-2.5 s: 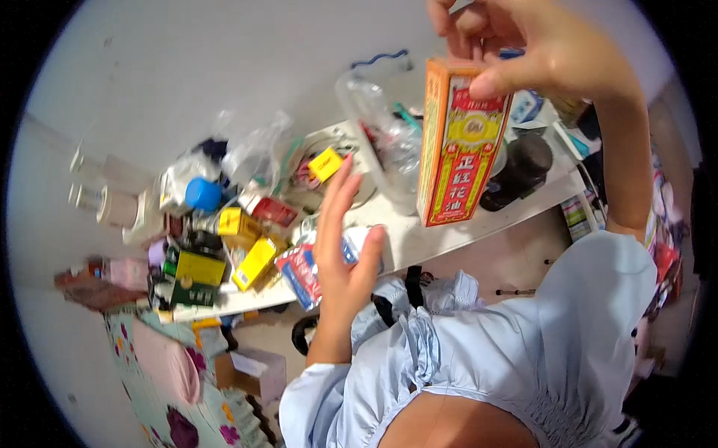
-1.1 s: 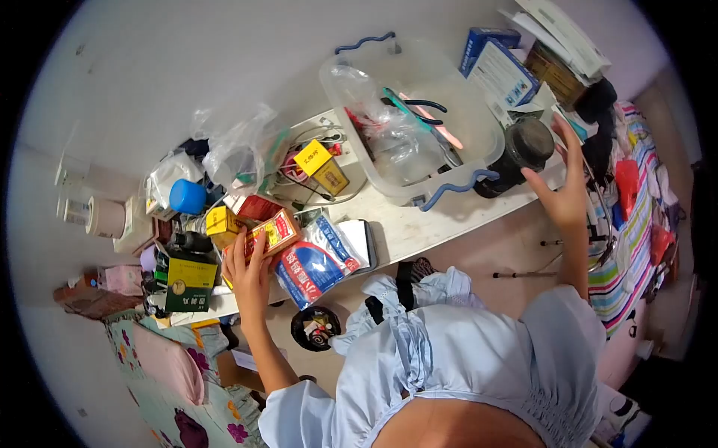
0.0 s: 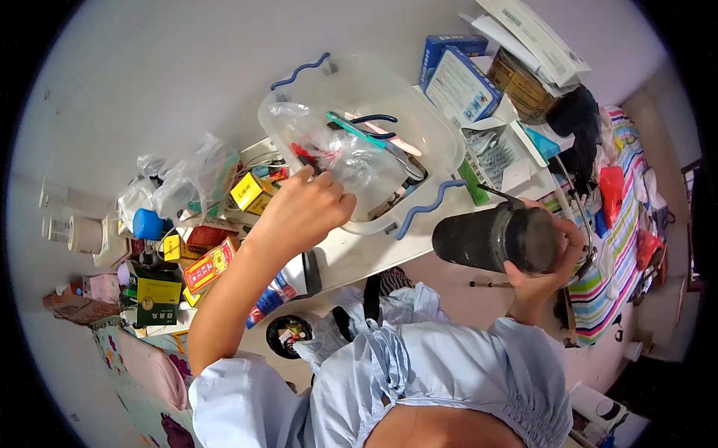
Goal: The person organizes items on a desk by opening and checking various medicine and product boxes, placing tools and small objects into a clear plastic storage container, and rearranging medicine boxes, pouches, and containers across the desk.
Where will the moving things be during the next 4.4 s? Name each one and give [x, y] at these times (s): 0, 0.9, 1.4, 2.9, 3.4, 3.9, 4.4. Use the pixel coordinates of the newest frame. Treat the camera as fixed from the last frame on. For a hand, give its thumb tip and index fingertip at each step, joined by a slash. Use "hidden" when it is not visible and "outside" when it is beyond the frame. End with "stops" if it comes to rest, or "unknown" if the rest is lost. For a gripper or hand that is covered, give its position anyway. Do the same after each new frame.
black water bottle: [496, 239] [504, 218] [497, 193] [462, 164] [464, 169] [460, 164] [466, 159]
clear plastic storage bin with blue handles: [361, 146] [398, 102] [406, 93] [388, 109] stops
green and white medicine box: [498, 157] [498, 157] [498, 157] [505, 156] [525, 167] [537, 186] [591, 193]
left hand: [329, 207]/[330, 203] [405, 159]/[400, 153] [380, 146]/[377, 130] [460, 199]/[432, 153] [456, 199]/[427, 153] [470, 193]/[435, 151] [473, 186]/[438, 143]
right hand: [498, 249]/[556, 218] [479, 250]/[531, 206] [473, 221]/[524, 180] [537, 159]/[541, 154] [562, 161]/[563, 170] [589, 185]/[587, 189] [661, 186]/[656, 182]

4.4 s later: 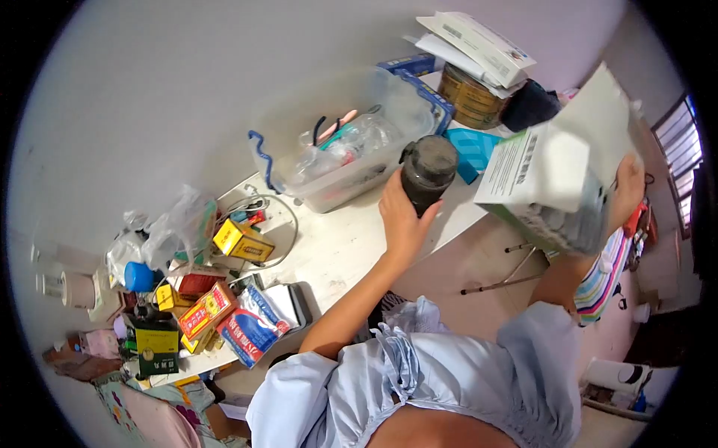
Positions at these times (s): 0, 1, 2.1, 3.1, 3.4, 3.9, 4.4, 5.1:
black water bottle: [426, 175] [423, 178] [423, 178] [423, 178] [423, 178] [423, 178] [432, 95] [378, 97]
green and white medicine box: [555, 179] [307, 119] stops
left hand: [438, 199]/[398, 165] [320, 147]/[295, 136] [305, 140]/[306, 120] [303, 128]/[302, 123] [312, 135]/[313, 131] [312, 129]/[305, 117] [317, 135]/[307, 122] [315, 132]/[303, 114]
right hand: [622, 153]/[617, 151] [320, 95]/[301, 86] [328, 110]/[308, 112] [339, 113]/[331, 109] [349, 117]/[338, 115] [441, 182]/[420, 141] [451, 54]/[448, 18] [361, 66]/[365, 39]

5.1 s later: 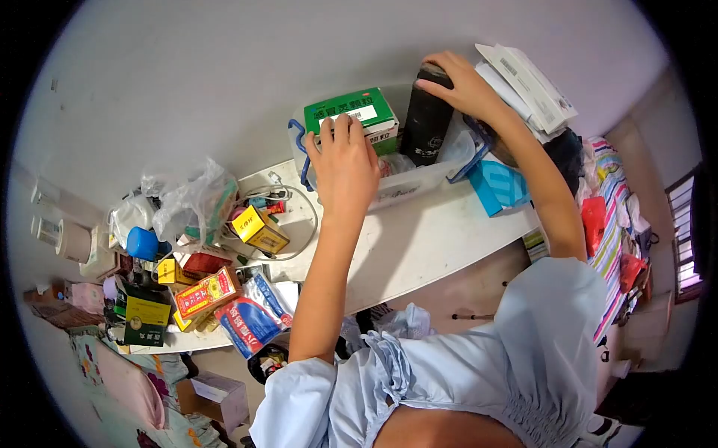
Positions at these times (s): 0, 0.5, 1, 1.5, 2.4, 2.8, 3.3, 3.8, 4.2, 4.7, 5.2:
blue and red medicine pouch: [255, 315] [255, 315] [258, 315] [275, 306] [315, 296] [355, 284] [439, 219] [450, 211] [455, 204] stops
dark gray case with white top: [288, 297] [288, 297] [288, 297] [305, 305] [446, 217] [444, 214] [430, 217] stops
yellow medicine box: [260, 230] [260, 230] [260, 230] [260, 230] [260, 230] [260, 230] [260, 230] [260, 230] [260, 230] [260, 230] [355, 268]
left hand: [362, 138]/[354, 116] [377, 141]/[355, 100] [240, 337]/[228, 328] [263, 328]/[246, 313] [281, 310]/[284, 306] [322, 296]/[324, 293] [427, 233]/[425, 229] [450, 229]/[414, 203] [461, 229]/[428, 199] [274, 237]/[209, 231] [348, 291]/[329, 254]
right hand: [419, 81]/[426, 55] [443, 72]/[443, 48] [306, 305]/[305, 266] [307, 322]/[299, 273] [467, 241]/[477, 188] [476, 223]/[473, 187] [489, 251]/[493, 233] [467, 233]/[486, 198] [472, 225]/[491, 202] [476, 249]/[482, 232] [365, 300]/[366, 249]

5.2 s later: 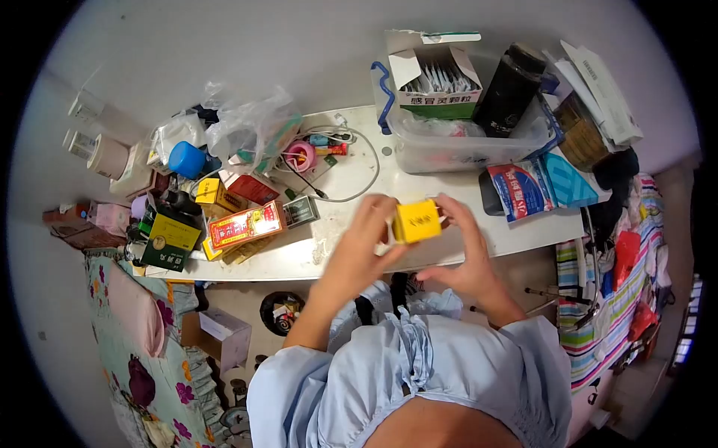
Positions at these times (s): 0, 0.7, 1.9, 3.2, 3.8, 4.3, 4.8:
orange and red medicine box: [246, 226] [252, 225] [486, 106] [456, 113] stops
yellow medicine box: [416, 222] [434, 221] hidden [426, 113] [414, 110] stops
yellow medicine box: [227, 248] [227, 248] [227, 248] [227, 248] [233, 237] [166, 255] [224, 256]
yellow medicine box: [217, 197] [217, 197] [217, 197] [217, 197] [217, 197] [204, 204] [287, 94]
left hand: [405, 244]/[397, 200] [263, 236]/[247, 201] [484, 139]/[441, 86] [412, 118]/[409, 84] [233, 253]/[214, 230] [174, 271]/[173, 253] [210, 277]/[227, 237]
right hand: [422, 256]/[438, 202] [448, 234]/[446, 190] [475, 120]/[481, 65] [459, 125]/[445, 74] [227, 221]/[206, 214] [201, 202]/[184, 182] [374, 92]/outside

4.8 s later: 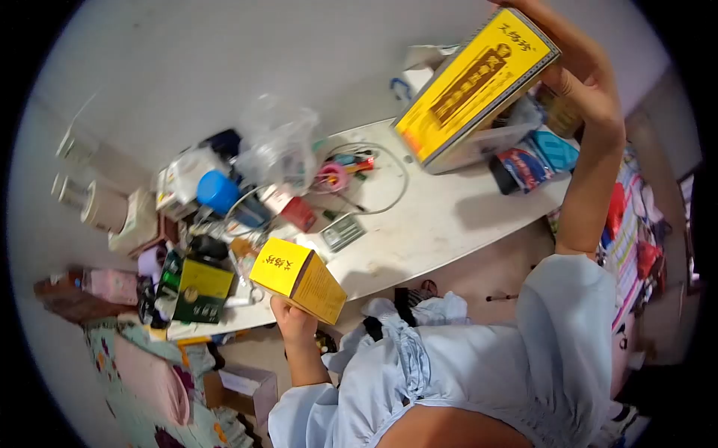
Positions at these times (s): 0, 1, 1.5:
yellow medicine box: [298, 280] [449, 181] [566, 85]
yellow medicine box: [476, 88] [497, 114] [497, 114]
left hand: [291, 304]/[292, 262] [443, 198]/[431, 168] [514, 110]/[513, 81]
right hand: [556, 95]/outside [525, 105]/[507, 86] [574, 96]/[581, 57]

